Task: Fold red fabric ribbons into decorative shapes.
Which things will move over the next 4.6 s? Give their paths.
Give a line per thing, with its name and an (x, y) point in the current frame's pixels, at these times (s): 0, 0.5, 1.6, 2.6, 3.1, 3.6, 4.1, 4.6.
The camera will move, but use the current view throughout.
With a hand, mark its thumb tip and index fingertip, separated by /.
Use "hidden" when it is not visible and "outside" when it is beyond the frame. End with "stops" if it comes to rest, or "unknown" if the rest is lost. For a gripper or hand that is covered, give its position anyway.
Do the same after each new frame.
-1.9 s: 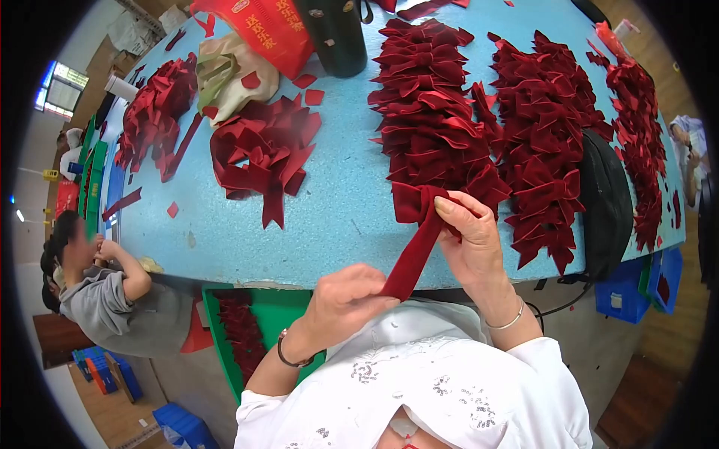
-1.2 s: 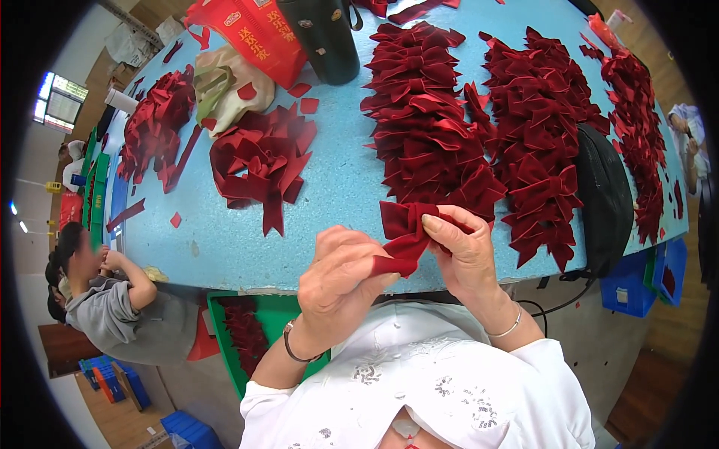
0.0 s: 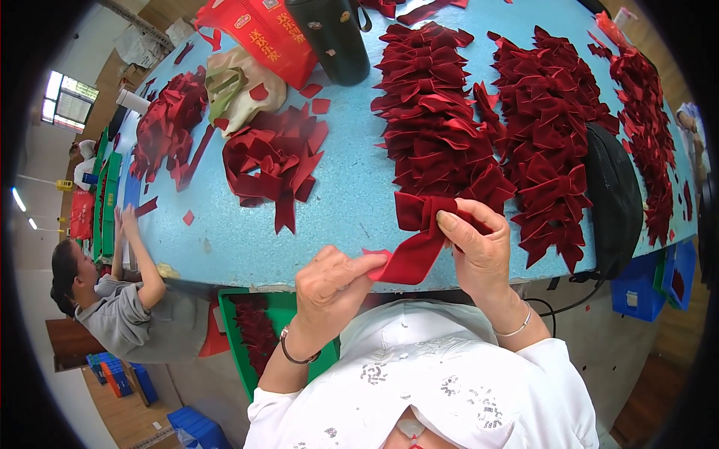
red velvet ribbon bow: (427, 222) (427, 224) (429, 229) (427, 231) (418, 227) (409, 226) (401, 215) (404, 213)
left hand: (364, 281)/(371, 261) (402, 291)/(401, 276) (421, 303)/(429, 295) (413, 302)/(420, 283) (388, 271)/(394, 261) (368, 263)/(382, 258) (367, 235)/(352, 208) (390, 261)/(403, 240)
right hand: (442, 219)/(440, 206) (442, 224)/(440, 210) (434, 233)/(436, 221) (430, 238)/(437, 228) (431, 234)/(429, 222) (426, 235)/(421, 224) (420, 226)/(420, 213) (419, 218)/(417, 211)

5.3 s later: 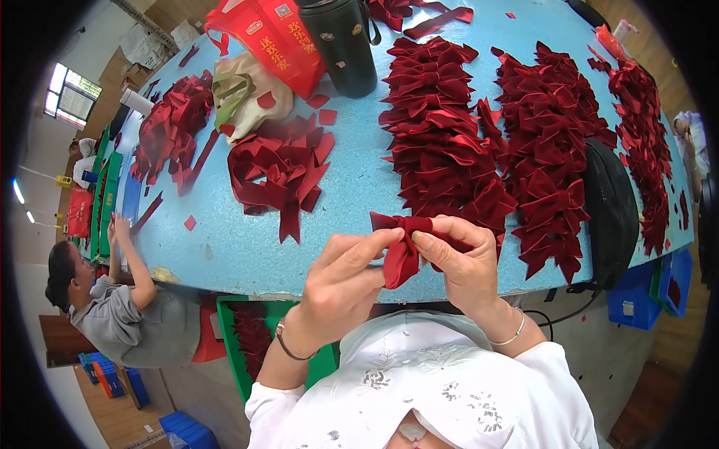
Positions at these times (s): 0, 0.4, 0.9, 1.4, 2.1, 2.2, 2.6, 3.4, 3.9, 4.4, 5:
red velvet ribbon bow: (408, 236) (404, 248) (405, 247) (402, 237) (394, 227) (393, 226) (398, 226) (393, 224) (393, 228) (397, 229) (394, 236)
left hand: (376, 275)/(382, 266) (386, 289)/(383, 279) (393, 296)/(397, 282) (386, 280)/(385, 260) (386, 245)/(378, 230) (383, 244)/(378, 230) (385, 245)/(380, 229) (373, 242)/(362, 224) (373, 238)/(364, 225) (385, 250)/(380, 232) (396, 255)/(386, 237)
right hand: (419, 238)/(412, 232) (423, 250)/(414, 240) (419, 249)/(413, 235) (420, 241)/(413, 230) (416, 244)/(413, 228) (416, 245)/(413, 229) (416, 250)/(416, 233) (418, 246)/(425, 234) (418, 250)/(424, 240) (417, 254)/(425, 242) (414, 255)/(421, 240)

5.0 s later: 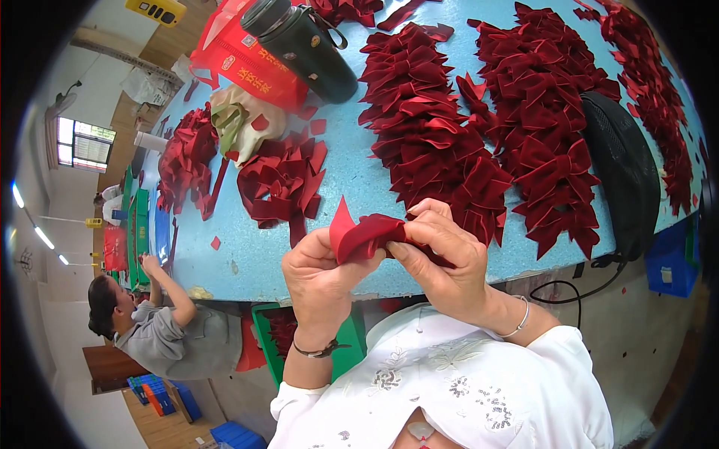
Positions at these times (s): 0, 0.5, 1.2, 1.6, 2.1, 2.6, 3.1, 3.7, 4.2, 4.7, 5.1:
red velvet ribbon bow: (370, 233) (371, 234) (371, 231) (370, 232) (372, 230) (371, 229) (374, 229) (379, 226) stops
left hand: (376, 251)/(362, 235) (373, 252)/(367, 231) (367, 245)/(362, 229) (367, 246)/(362, 232) (366, 241)/(364, 232) (361, 237)/(359, 229) (367, 240)/(362, 231) (371, 237)/(363, 225) (380, 244)/(376, 224) (392, 240)/(383, 216) (385, 236)/(378, 214)
right hand: (393, 249)/(397, 234) (395, 250)/(397, 235) (396, 255)/(395, 238) (394, 253)/(394, 235) (403, 246)/(396, 235) (398, 248)/(392, 232) (403, 244)/(395, 232) (406, 246)/(395, 232) (405, 243)/(398, 226) (404, 248)/(403, 228) (408, 243)/(403, 224)

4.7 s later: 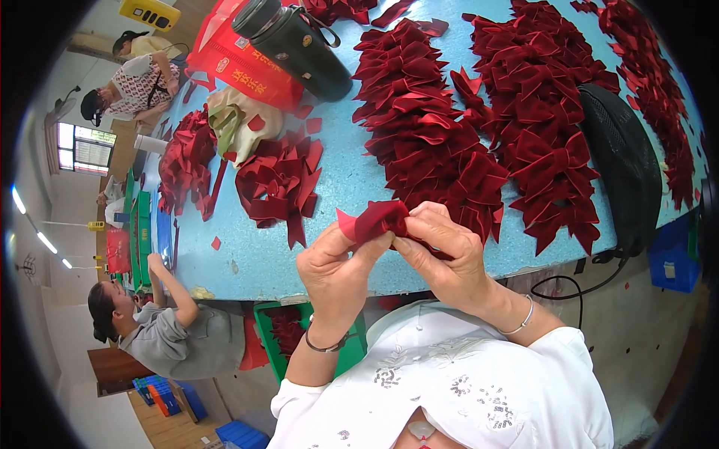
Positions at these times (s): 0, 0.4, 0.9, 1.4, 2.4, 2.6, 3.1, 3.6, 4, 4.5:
red velvet ribbon bow: (377, 220) (372, 220) (380, 223) (376, 223) (375, 217) (373, 224) (382, 219) (388, 231) (393, 236) (386, 230)
left hand: (385, 238)/(377, 214) (378, 234)/(371, 212) (384, 240)/(381, 215) (382, 237)/(380, 215) (377, 232)/(378, 215) (375, 238)/(376, 219) (387, 243)/(367, 207) (380, 248)/(343, 222) (379, 253)/(342, 235) (379, 249)/(361, 238)
right hand: (398, 245)/(397, 226) (402, 240)/(397, 221) (409, 236)/(407, 223) (405, 236)/(403, 225) (394, 242)/(397, 222) (393, 239)/(397, 224) (403, 234)/(407, 226) (412, 251)/(413, 245) (418, 259)/(417, 249) (405, 252)/(411, 245)

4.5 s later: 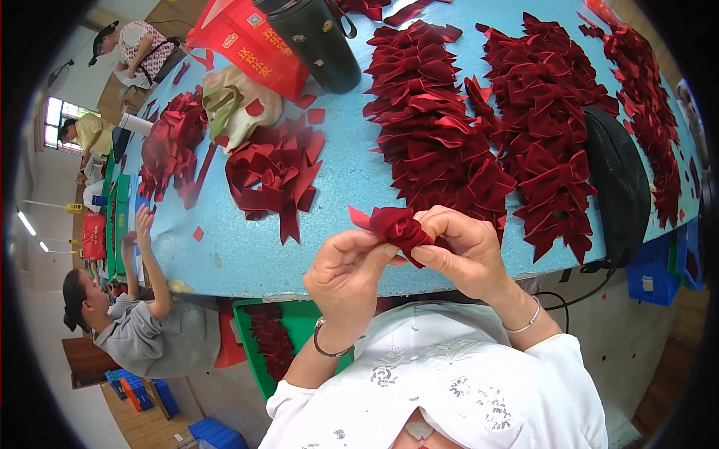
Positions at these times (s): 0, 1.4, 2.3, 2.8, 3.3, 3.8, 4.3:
red velvet ribbon bow: (399, 229) (421, 239) (420, 249) (418, 238) (418, 248) (434, 229) (435, 237)
left hand: (389, 248)/(372, 236) (408, 251)/(408, 238) (404, 259)/(362, 251) (409, 260)/(402, 243) (402, 255)/(395, 246) (389, 254)/(381, 232) (405, 264)/(396, 243)
right hand: (418, 253)/(423, 245) (449, 250)/(456, 246) (448, 267)/(456, 260) (439, 264)/(449, 261) (446, 270)/(455, 263) (473, 236)/(459, 229) (483, 235)/(447, 219)

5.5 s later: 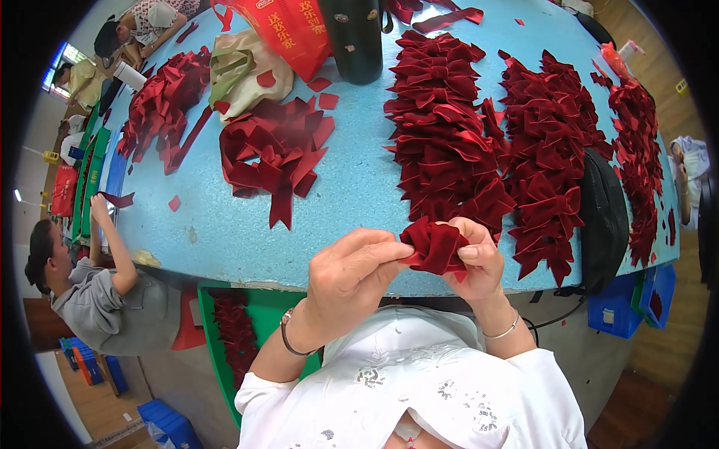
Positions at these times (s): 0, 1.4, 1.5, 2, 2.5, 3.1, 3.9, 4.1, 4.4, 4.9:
red velvet ribbon bow: (434, 246) (429, 244) (429, 244) (427, 244) (423, 253) (424, 248) (423, 240) (419, 240) (422, 241) (427, 238)
left hand: (403, 264)/(403, 247) (397, 268)/(403, 262) (401, 271)/(408, 263) (399, 263)/(403, 249) (393, 262)/(396, 248) (391, 260)/(392, 249) (387, 257)/(384, 245) (385, 254)/(388, 245) (388, 254)/(391, 244) (400, 266)/(403, 256)
right hand: (469, 250)/(453, 242) (443, 252)/(441, 243) (439, 255)/(441, 245) (436, 246)/(441, 232) (427, 274)/(436, 237) (438, 256)/(446, 239) (444, 251)/(442, 224) (437, 249)/(442, 223) (432, 247)/(435, 223) (449, 238)/(436, 217)

